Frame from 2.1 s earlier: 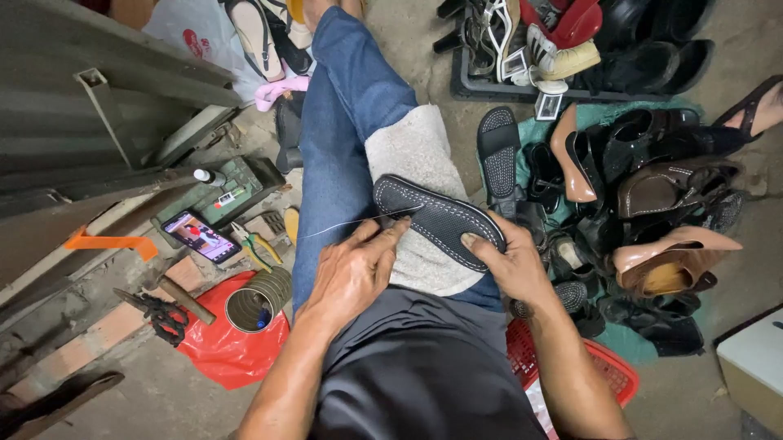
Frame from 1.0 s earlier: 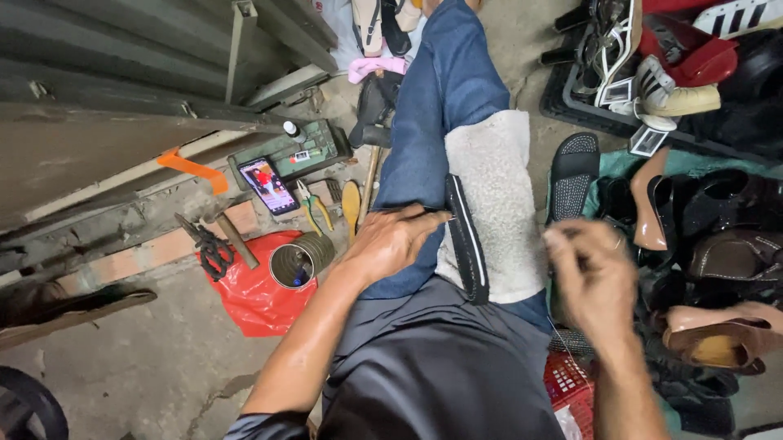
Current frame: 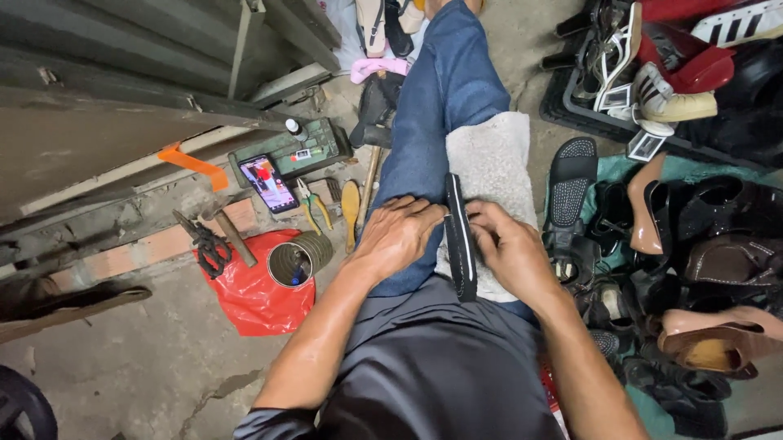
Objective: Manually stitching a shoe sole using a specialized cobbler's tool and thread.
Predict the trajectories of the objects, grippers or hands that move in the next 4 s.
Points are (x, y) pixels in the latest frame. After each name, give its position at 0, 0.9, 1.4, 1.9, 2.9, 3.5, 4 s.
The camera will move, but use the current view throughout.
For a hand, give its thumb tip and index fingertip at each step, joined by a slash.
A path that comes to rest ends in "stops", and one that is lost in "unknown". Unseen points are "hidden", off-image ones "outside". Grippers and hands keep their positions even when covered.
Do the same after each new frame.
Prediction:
black sandal with stitched sole: (460, 236) (463, 235) (469, 227) (479, 226) (427, 237) (479, 255) (478, 254)
cobbler's stitching awl: hidden (356, 239) (439, 222) (440, 220) hidden (416, 224) (423, 240)
white stitching thread: hidden (409, 220) (449, 220) (455, 216) (469, 223) (429, 222) hidden
left hand: (435, 215)/(440, 223) (388, 247)/(349, 254) (442, 235)/(437, 227) (446, 223)/(432, 232) (355, 197)/(365, 183) (411, 238)/(415, 209) (423, 250)/(432, 233)
right hand: (474, 232)/(461, 213) (497, 244)/(492, 242) (449, 274)/(482, 212) (489, 247)/(501, 265) (570, 238)/(577, 260) (495, 255)/(501, 259) (465, 320)/(492, 264)

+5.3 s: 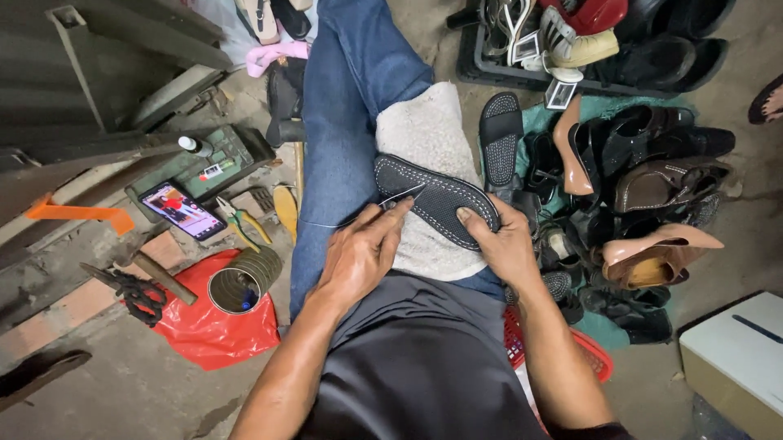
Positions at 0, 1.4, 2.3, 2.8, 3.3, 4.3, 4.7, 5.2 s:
black sandal with stitched sole: (437, 200) (391, 227) (387, 226) (387, 223) (388, 216) (423, 206) (419, 208) (383, 215)
cobbler's stitching awl: (391, 203) (372, 210) (373, 206) (279, 250) (343, 212) (391, 195) (312, 264) (347, 234)
white stitching thread: (394, 198) (387, 203) (402, 205) (343, 218) (359, 195) (403, 192) (366, 216) (325, 217)
left hand: (396, 225)/(412, 206) (355, 221)/(370, 221) (371, 211)/(364, 215) (320, 247)/(284, 266) (354, 222)/(352, 199) (385, 202)/(388, 187) (325, 270)/(328, 272) (178, 295)/(171, 294)
right hand: (457, 217)/(459, 217) (425, 208)/(427, 188) (421, 217)/(413, 179) (419, 232)/(410, 224) (404, 260)/(411, 229) (439, 221)/(452, 244) (430, 229)/(446, 236) (486, 190)/(496, 181)

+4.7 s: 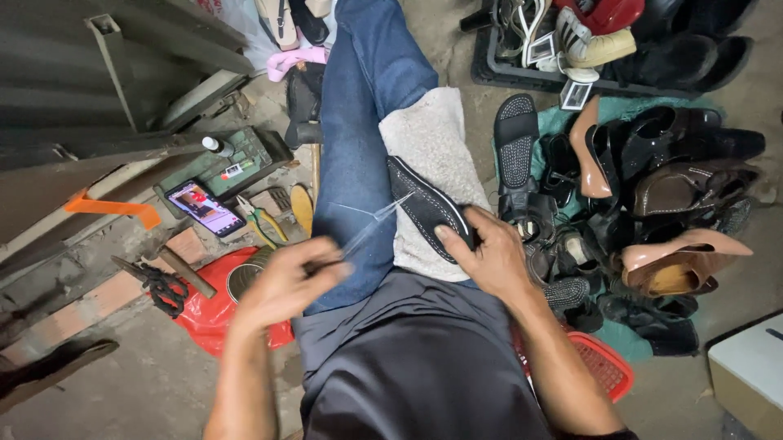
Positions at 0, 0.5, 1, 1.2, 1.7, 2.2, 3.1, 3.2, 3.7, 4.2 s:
black sandal with stitched sole: (429, 209) (394, 215) (416, 207) (414, 210) (413, 205) (423, 199) (435, 196) (435, 196) (421, 202) (415, 216)
cobbler's stitching awl: (323, 263) (358, 234) (389, 207) (391, 208) (397, 210) (403, 212) (392, 200) (393, 200) (392, 199) hidden
white stitching thread: (377, 216) (336, 217) (434, 184) (412, 222) (413, 224) (421, 210) (362, 202) (362, 202) (405, 196) (440, 186)
left hand: (335, 270)/(338, 271) (195, 290)/(188, 290) (390, 219)/(391, 205) (393, 227)/(392, 230) (392, 225)/(402, 214) (400, 223)/(405, 198) (397, 221)/(413, 204) (396, 222)/(412, 204) (379, 220)/(400, 208) (375, 223)/(394, 202)
right hand: (440, 230)/(456, 237) (497, 191)/(507, 182) (465, 193)/(475, 211) (488, 207)/(495, 233) (411, 264)/(437, 217) (428, 224)/(445, 224) (446, 211)/(451, 222) (446, 212)/(452, 222) (426, 228)/(436, 220) (479, 196)/(491, 196)

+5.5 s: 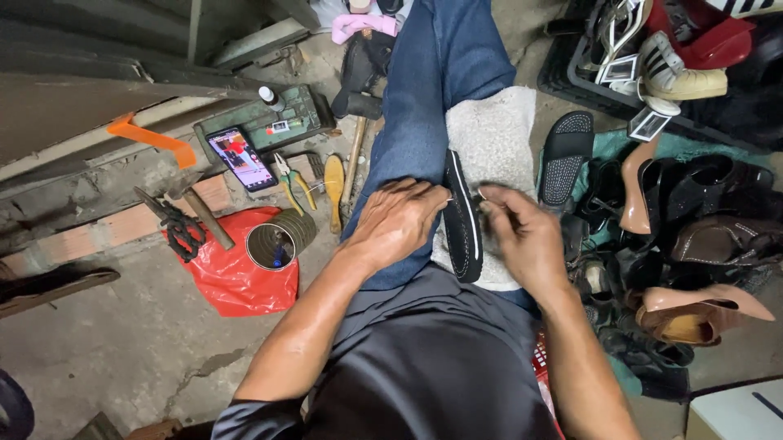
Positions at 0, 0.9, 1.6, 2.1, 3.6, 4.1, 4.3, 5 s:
cobbler's stitching awl: hidden hidden (387, 210) (427, 223) (294, 237) (360, 219) (385, 212) (416, 213)
white stitching thread: (480, 205) (482, 210) (425, 195) (415, 195) (390, 212) (396, 208) (425, 205) (443, 223)
left hand: (439, 199)/(439, 209) (448, 213)/(442, 206) (407, 213)/(385, 222) (437, 231)/(443, 222) (318, 243)/(309, 253) (236, 207)/(221, 196) (391, 211)/(391, 184) (426, 232)/(444, 212)
right hand: (483, 211)/(478, 197) (492, 217)/(491, 179) (503, 255)/(506, 260) (445, 260)/(481, 207) (457, 245)/(473, 220) (541, 215)/(556, 209) (484, 216)/(489, 193) (442, 274)/(479, 238)

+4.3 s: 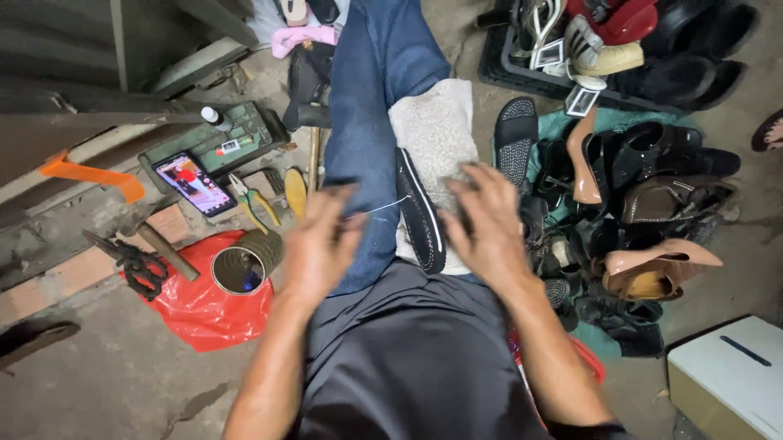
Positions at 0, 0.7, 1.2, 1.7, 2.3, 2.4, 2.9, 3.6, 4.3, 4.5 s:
black sandal with stitched sole: (420, 210) (422, 208) (442, 206) (447, 200) (443, 203) (439, 207) (423, 218) (410, 218) (401, 219) (407, 215)
cobbler's stitching awl: (347, 220) (378, 216) (400, 213) (411, 200) (407, 201) (408, 202) (401, 210) (396, 209) (307, 234) (331, 227)
white stitching thread: (385, 207) (407, 222) (417, 199) (386, 209) (423, 196) (423, 199) (425, 202) (426, 207) (360, 214) (367, 208)
left hand: (354, 218)/(349, 191) (391, 233)/(407, 211) (399, 225)/(410, 202) (412, 225)/(431, 205) (403, 226)/(428, 210) (393, 224)/(420, 210) (388, 220)/(410, 209) (392, 212)/(386, 223) (348, 234)/(305, 247) (356, 232)/(319, 244)
right hand: (445, 209)/(445, 186) (411, 271)/(443, 231) (455, 223)/(462, 234) (463, 217)/(465, 230) (458, 221)/(461, 230) (452, 226)/(455, 231) (456, 229)/(456, 227) (445, 218)/(435, 213) (447, 218)/(434, 201) (453, 234)/(440, 228)

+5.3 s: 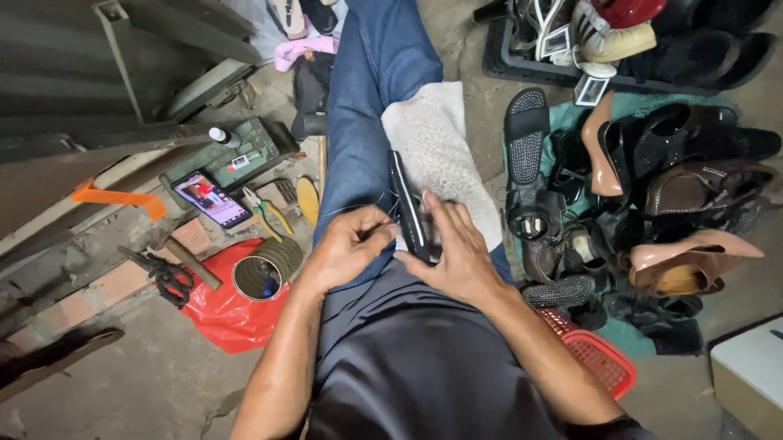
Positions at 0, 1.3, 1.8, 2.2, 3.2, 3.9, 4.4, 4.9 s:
black sandal with stitched sole: (409, 208) (406, 205) (397, 203) (409, 197) (435, 192) (442, 194) (439, 194) (422, 196)
cobbler's stitching awl: (371, 230) hidden (355, 220) (395, 208) (390, 206) (417, 201) (413, 199) (401, 196)
white stitching thread: (383, 202) (348, 224) (375, 211) (408, 205) (406, 189) (435, 189) (431, 189) hidden
left hand: (387, 233)/(390, 232) (208, 293)/(205, 295) (365, 224)/(358, 193) (391, 224)/(403, 201) (389, 219)/(400, 198) (410, 221)/(427, 203) (396, 220)/(423, 202) (392, 218)/(416, 200)
right hand: (402, 255)/(425, 189) (498, 182)/(514, 188) (416, 205)/(425, 210) (421, 248)/(432, 192) (444, 213)/(453, 219) (453, 210)/(457, 212) (446, 214)/(454, 214) (418, 229)/(440, 222)

